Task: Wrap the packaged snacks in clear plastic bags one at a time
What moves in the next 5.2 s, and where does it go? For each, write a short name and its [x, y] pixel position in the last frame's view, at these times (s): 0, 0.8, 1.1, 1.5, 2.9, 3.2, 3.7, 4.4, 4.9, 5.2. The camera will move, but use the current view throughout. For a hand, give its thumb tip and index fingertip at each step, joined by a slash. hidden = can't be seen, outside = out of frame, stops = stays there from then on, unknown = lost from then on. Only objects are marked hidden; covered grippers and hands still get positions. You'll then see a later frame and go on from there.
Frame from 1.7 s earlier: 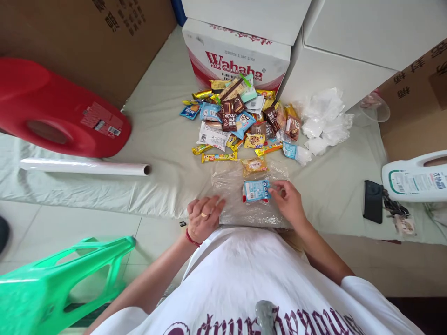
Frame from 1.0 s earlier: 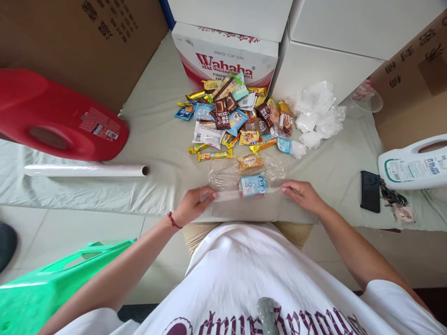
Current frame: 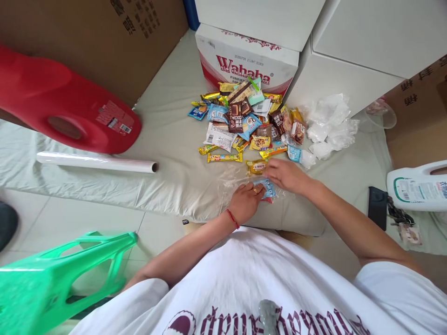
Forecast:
blue and red snack packets: [265, 191] [257, 191] [262, 189] [268, 191] [362, 152] [416, 121] [367, 119] stops
clear plastic wrapping sheet: [260, 191] [259, 192] [270, 190] [274, 190] [362, 151] [416, 121] [367, 119] stops
clear plastic wrapping sheet: [308, 159] [308, 159] [308, 159] [308, 159] [308, 159] [308, 159] [308, 159] [292, 161] [258, 176] [255, 181]
right hand: [264, 176]/[264, 180] [264, 202]/[253, 204] [265, 206]/[253, 205] [287, 189]/[286, 180] [364, 150]/[374, 152] [411, 140]/[414, 127] unknown

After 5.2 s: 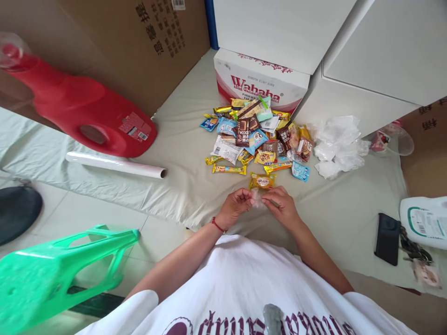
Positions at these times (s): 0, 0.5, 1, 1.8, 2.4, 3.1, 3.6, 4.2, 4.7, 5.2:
clear plastic wrapping sheet: [257, 197] [257, 200] [261, 205] [272, 202] [256, 196] [259, 211] [266, 209] [263, 209] [261, 202] [260, 206]
left hand: [254, 197]/[251, 199] [244, 187]/[240, 192] [245, 186]/[240, 196] [250, 186]/[244, 191] [239, 186]/[233, 192] [195, 204]/[193, 202] [246, 221]/[253, 218] [243, 222]/[245, 194] [224, 205]/[243, 187] [229, 199]/[230, 195]
right hand: [263, 203]/[260, 198] [277, 195]/[276, 195] [273, 192]/[270, 195] [295, 195]/[295, 197] [269, 207]/[271, 201] [258, 188]/[262, 190] [252, 182]/[258, 182] [257, 180]/[262, 161] [289, 195]/[291, 193] [256, 226]/[253, 218]

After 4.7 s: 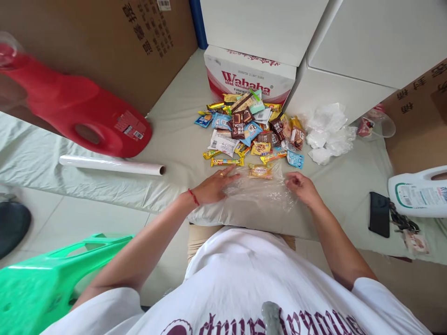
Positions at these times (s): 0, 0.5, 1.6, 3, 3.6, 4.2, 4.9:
clear plastic wrapping sheet: [261, 190] [259, 194] [280, 203] [272, 204] [269, 201] [264, 202] [276, 199]
white and brown snack packet: [223, 142] [223, 142] [223, 142] [223, 142] [223, 142] [264, 190] [266, 197]
left hand: [225, 195]/[242, 176] [229, 189]/[230, 186] [249, 195]/[247, 201] [260, 207]/[267, 200] [253, 201]/[257, 187] [247, 198]/[252, 183] [249, 196]/[250, 182]
right hand: [286, 180]/[288, 178] [258, 211]/[254, 204] [316, 226]/[306, 222] [278, 195]/[275, 183] [241, 157]/[239, 146] [266, 200]/[260, 181] [299, 166]/[297, 161]

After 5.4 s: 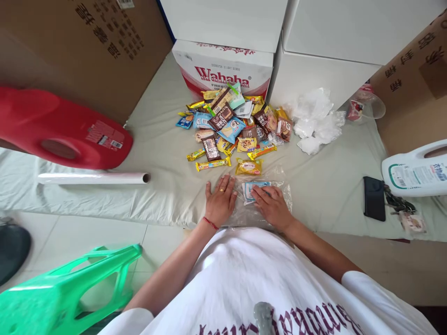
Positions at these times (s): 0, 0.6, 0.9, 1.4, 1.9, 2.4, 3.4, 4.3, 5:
clear plastic wrapping sheet: [260, 197] [255, 200] [259, 198] [259, 196] [259, 194] [255, 194] [249, 192] [235, 187] [242, 186]
white and brown snack packet: [256, 194] [256, 194] [256, 195] [257, 193] [253, 189] [252, 188] [253, 189] [249, 190] [247, 189]
left hand: [234, 192]/[235, 179] [243, 169]/[245, 171] [246, 193]/[246, 197] [254, 207]/[261, 202] [256, 200]/[257, 198] [259, 199]/[258, 188] [250, 193]/[256, 191] [196, 188]/[204, 203] [233, 175]/[226, 182]
right hand: [258, 203]/[251, 191] [259, 207]/[251, 195] [262, 202]/[250, 195] [270, 192]/[264, 179] [278, 187]/[273, 186] [275, 187]/[268, 186] [255, 181]/[254, 182] [255, 183]/[255, 184] [256, 184]/[254, 186]

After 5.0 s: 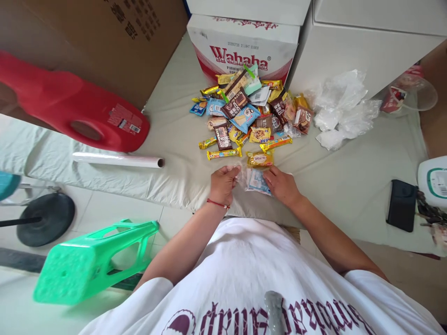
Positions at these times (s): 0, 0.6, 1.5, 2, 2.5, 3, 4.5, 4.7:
clear plastic wrapping sheet: [252, 179] [275, 186] [266, 184] [268, 184] [427, 101] [410, 91] stops
white and brown snack packet: [256, 181] [268, 186] [266, 184] [268, 184] [427, 101] [410, 91] stops
small light blue snack packet: [258, 181] [270, 185] hidden hidden [417, 101] hidden hidden hidden
clear plastic wrapping sheet: hidden hidden hidden hidden hidden hidden [260, 174] [260, 165]
left hand: [243, 166]/[235, 173] [265, 182]/[262, 174] [273, 204]/[272, 194] [276, 187]/[265, 179] [231, 188]/[229, 187] [225, 193]/[226, 191] [253, 180]/[248, 183] [243, 177]/[240, 178]
right hand: [266, 178]/[264, 179] [286, 164]/[283, 161] [275, 187]/[268, 183] [276, 190]/[271, 182] [425, 108]/[423, 110] [434, 75]/[418, 84] [269, 172]/[270, 176] [278, 169]/[282, 173]

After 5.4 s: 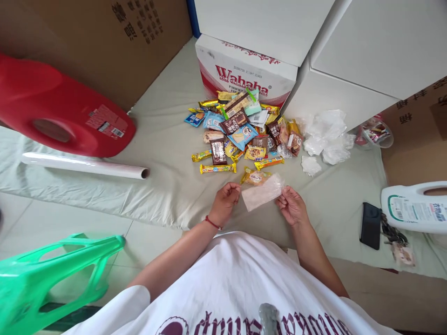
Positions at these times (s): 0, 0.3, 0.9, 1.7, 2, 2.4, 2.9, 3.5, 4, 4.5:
clear plastic wrapping sheet: [261, 193] [255, 196] [243, 190] [249, 192] [249, 196] [256, 187] [260, 194] [247, 198] [249, 195] [250, 201]
left hand: [244, 189]/[242, 191] [233, 192]/[231, 193] [229, 198]/[229, 206] [240, 191]/[230, 187] [242, 205]/[238, 204] [236, 191]/[231, 194] [236, 184]/[229, 187] [234, 188]/[225, 183] [233, 188]/[232, 195] [231, 182]/[226, 189]
right hand: [282, 190]/[285, 196] [287, 187]/[281, 191] [250, 187]/[251, 187] [243, 174]/[247, 166] [245, 174]/[245, 177] [281, 189]/[280, 189] [296, 196]/[295, 188] [257, 198]/[257, 199] [262, 194]/[261, 198] [288, 191]/[289, 195]

